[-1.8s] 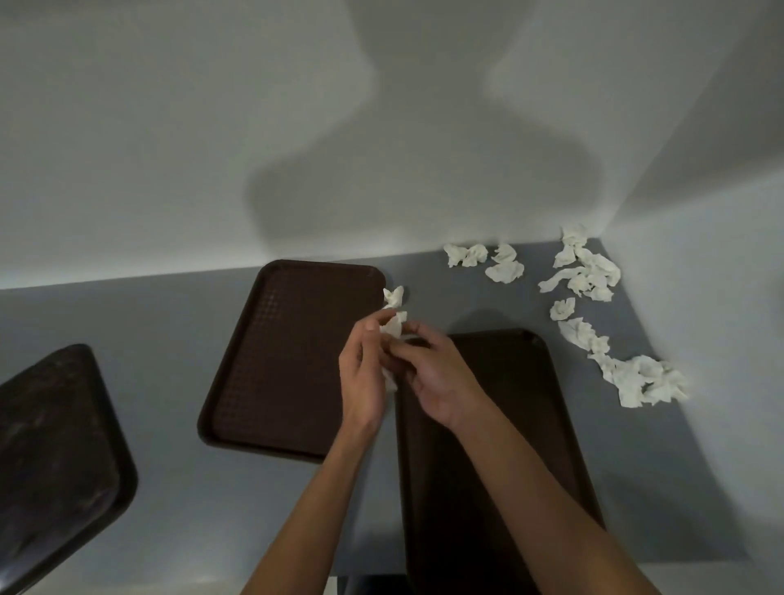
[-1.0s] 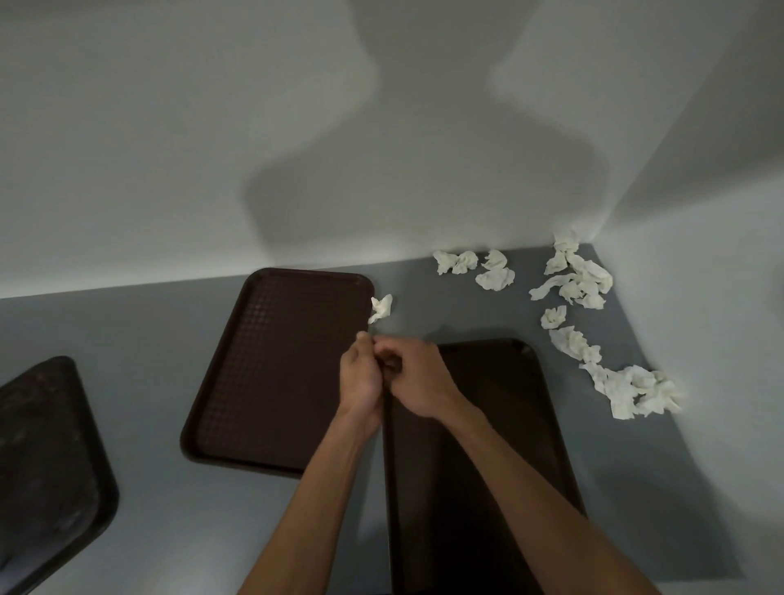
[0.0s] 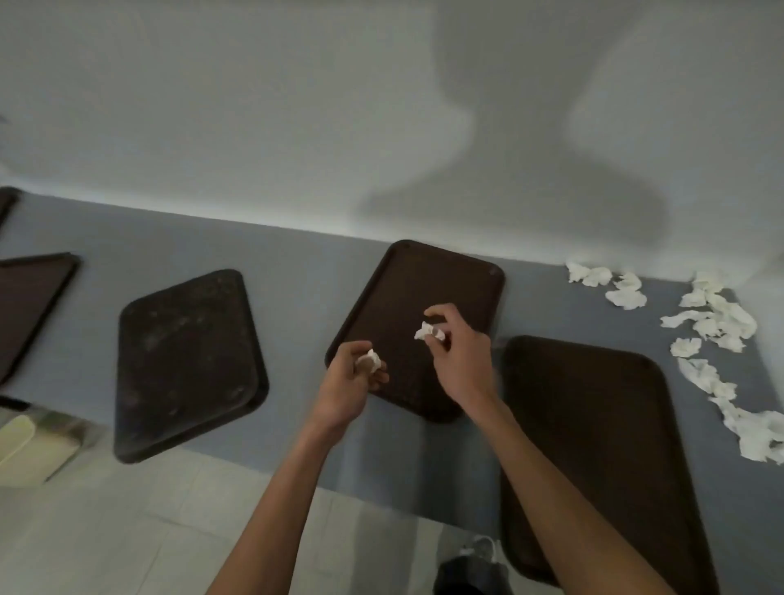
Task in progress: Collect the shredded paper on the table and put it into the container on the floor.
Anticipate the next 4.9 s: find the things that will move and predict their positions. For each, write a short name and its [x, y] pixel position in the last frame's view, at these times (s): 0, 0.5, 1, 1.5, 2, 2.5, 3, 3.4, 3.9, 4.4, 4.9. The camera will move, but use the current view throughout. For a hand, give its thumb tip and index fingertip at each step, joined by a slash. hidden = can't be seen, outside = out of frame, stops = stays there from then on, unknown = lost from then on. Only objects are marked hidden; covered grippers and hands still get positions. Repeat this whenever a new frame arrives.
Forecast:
crumpled white paper scrap: [370, 361] outside outside outside outside hidden hidden hidden hidden hidden hidden
small crumpled white paper scrap: [428, 331] outside outside outside outside hidden hidden hidden hidden hidden hidden
left hand: [366, 361]/[371, 352] outside outside outside outside outside outside outside outside [194, 377]/[220, 332] [442, 401]/[458, 361]
right hand: [429, 338]/[427, 318] [16, 497]/outside outside outside outside outside outside outside outside [241, 464]/[293, 446] [594, 505]/[638, 483]

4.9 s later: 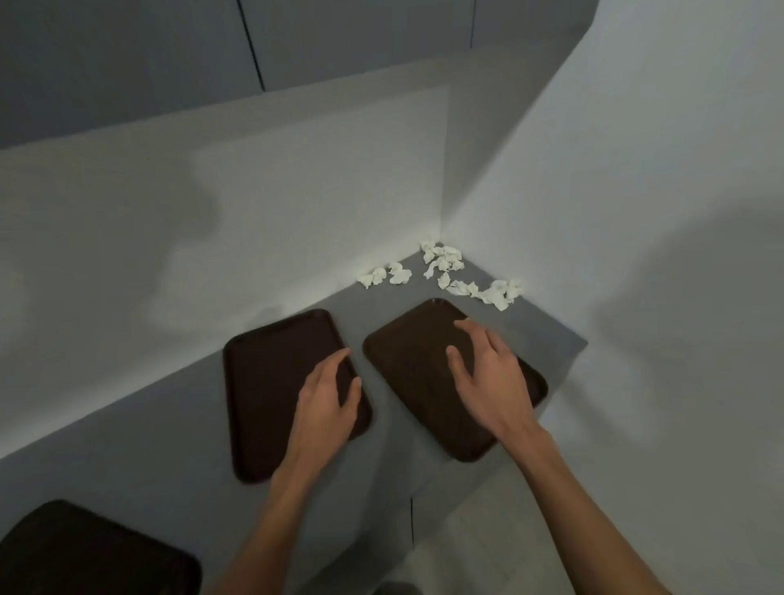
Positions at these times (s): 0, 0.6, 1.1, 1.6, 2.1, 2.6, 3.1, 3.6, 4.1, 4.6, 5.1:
large crumpled white paper scrap: [494, 296] [494, 296] [494, 290] [493, 294] [475, 300] [456, 307] [349, 422] outside hidden hidden outside
crumpled white paper scrap: [511, 290] [511, 290] [511, 290] [511, 290] [511, 290] [502, 307] [385, 388] outside outside hidden outside
left hand: [355, 382]/[345, 353] [441, 317]/[440, 307] [458, 301]/[462, 296] [487, 268]/[498, 274] [486, 281]/[499, 284] [456, 299]/[464, 297] [349, 421]/[357, 410] outside unknown
right hand: [453, 348]/[459, 325] [497, 323]/[496, 315] [500, 301]/[484, 292] [493, 294]/[492, 288] [496, 293]/[486, 291] [511, 297]/[506, 300] [393, 386]/[379, 380] outside unknown

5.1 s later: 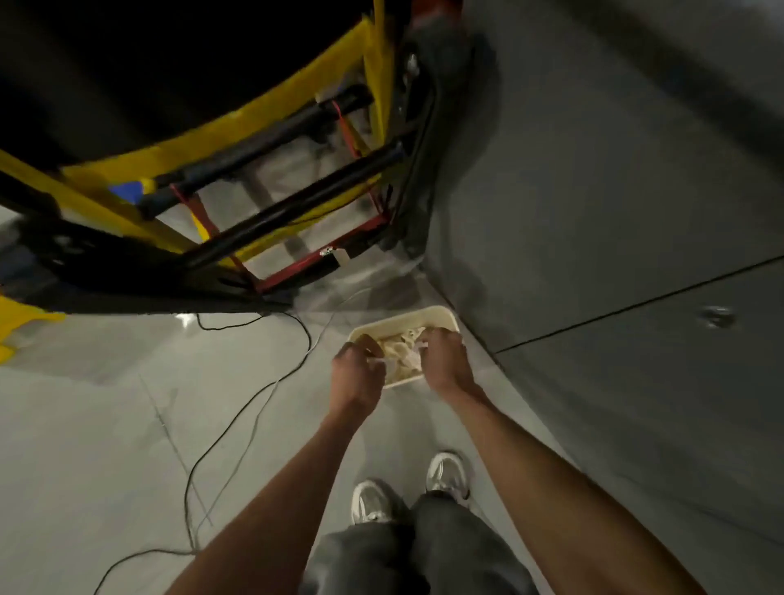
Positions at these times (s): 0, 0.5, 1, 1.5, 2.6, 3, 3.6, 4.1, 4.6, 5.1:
left hand: [376, 368]/[382, 361] [387, 369]/[390, 340] unknown
right hand: [427, 351]/[421, 345] [438, 346]/[429, 322] unknown

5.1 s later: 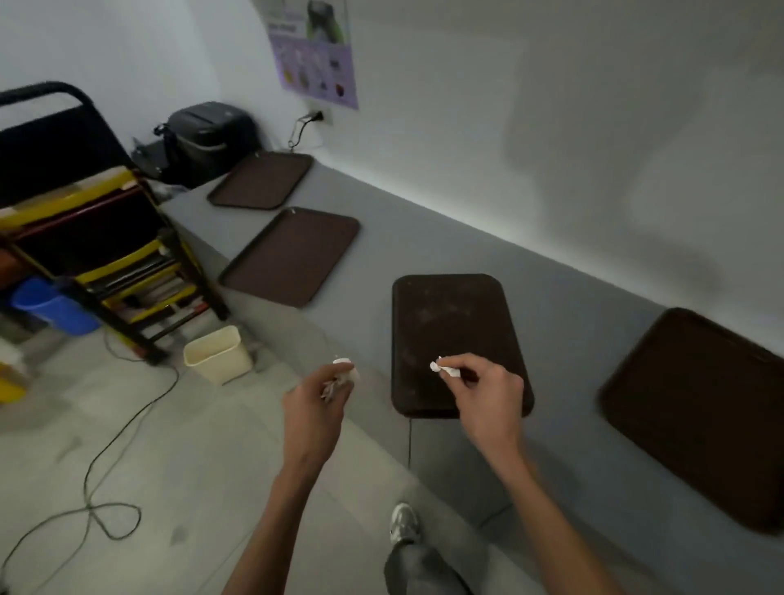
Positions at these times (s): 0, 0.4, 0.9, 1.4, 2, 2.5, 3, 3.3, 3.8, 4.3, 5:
twisted white paper scrap: [339, 377] [217, 328] [149, 308] [170, 329] hidden hidden hidden hidden hidden hidden hidden
crumpled white paper scrap: [445, 369] [279, 310] [174, 300] [202, 319] hidden hidden hidden hidden hidden hidden hidden
left hand: [351, 385]/[353, 367] [225, 329]/[223, 322] [158, 308]/[155, 306] [173, 330]/[173, 330] [187, 336]/[187, 332] [122, 288]/[123, 274] [223, 327]/[233, 304] [367, 372]/[383, 350] [680, 467]/[701, 452] outside outside
right hand: [444, 375]/[438, 364] [279, 313]/[272, 306] [173, 300]/[168, 298] [200, 320]/[199, 320] [208, 320]/[210, 312] [153, 274]/[164, 261] [280, 350]/[307, 340] [447, 438]/[478, 432] outside outside outside

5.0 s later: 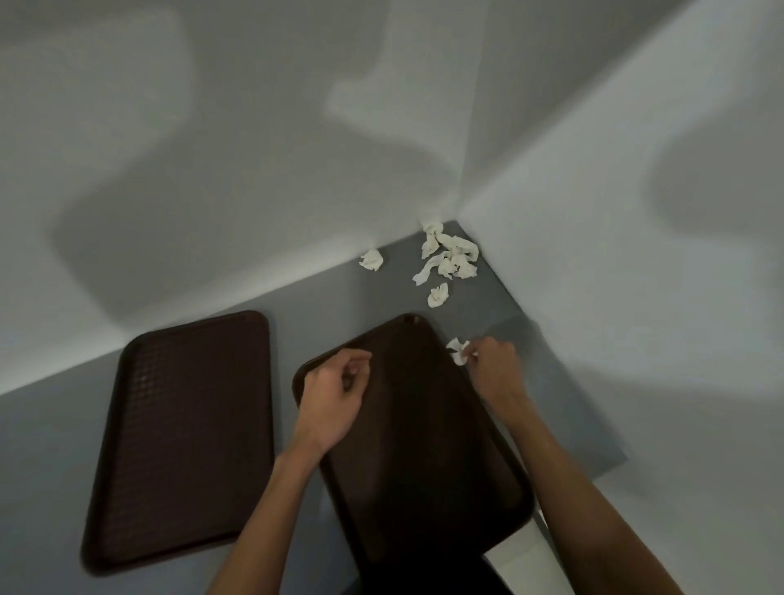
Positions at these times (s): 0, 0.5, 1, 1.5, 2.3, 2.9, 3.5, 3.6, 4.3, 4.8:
elongated white paper scrap: [459, 351] [412, 363] [348, 378] outside hidden hidden outside outside hidden hidden
small crumpled white paper scrap: [437, 294] [437, 294] [438, 306] [201, 519] outside outside outside outside hidden hidden
left hand: [364, 366]/[370, 356] [395, 324]/[419, 338] [338, 359]/[355, 388] outside/[129, 576] unknown
right hand: [478, 359]/[468, 355] [406, 355]/[399, 346] [451, 319]/[444, 318] [207, 537]/[202, 532] outside outside outside outside outside outside

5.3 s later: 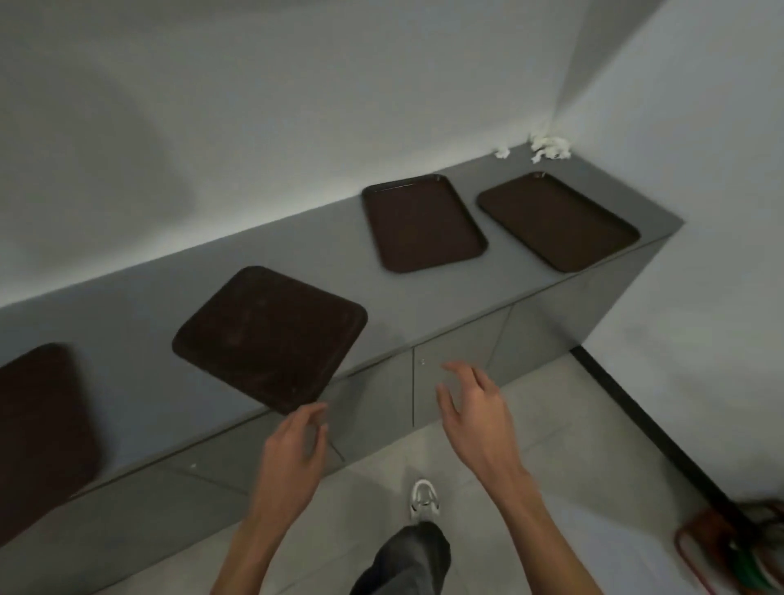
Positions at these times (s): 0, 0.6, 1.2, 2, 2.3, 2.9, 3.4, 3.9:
small crumpled white paper scrap: [502, 152] [502, 152] [508, 145] [503, 170] [505, 167] [487, 194] [363, 355] outside
crumpled white paper scrap: [559, 153] [559, 153] [559, 153] [548, 156] [543, 156] [529, 157] [408, 273] [130, 536]
left hand: [324, 430]/[326, 410] [482, 209]/[485, 203] [520, 149]/[518, 139] [513, 164]/[514, 161] [518, 160]/[520, 155] [509, 185]/[510, 176] [391, 340]/[385, 329] outside
right hand: [443, 386]/[445, 366] [579, 214]/[578, 209] [606, 164]/[602, 160] [551, 162]/[548, 157] [578, 175]/[576, 179] [535, 151]/[537, 144] [412, 272]/[415, 260] [131, 546]/[115, 541]

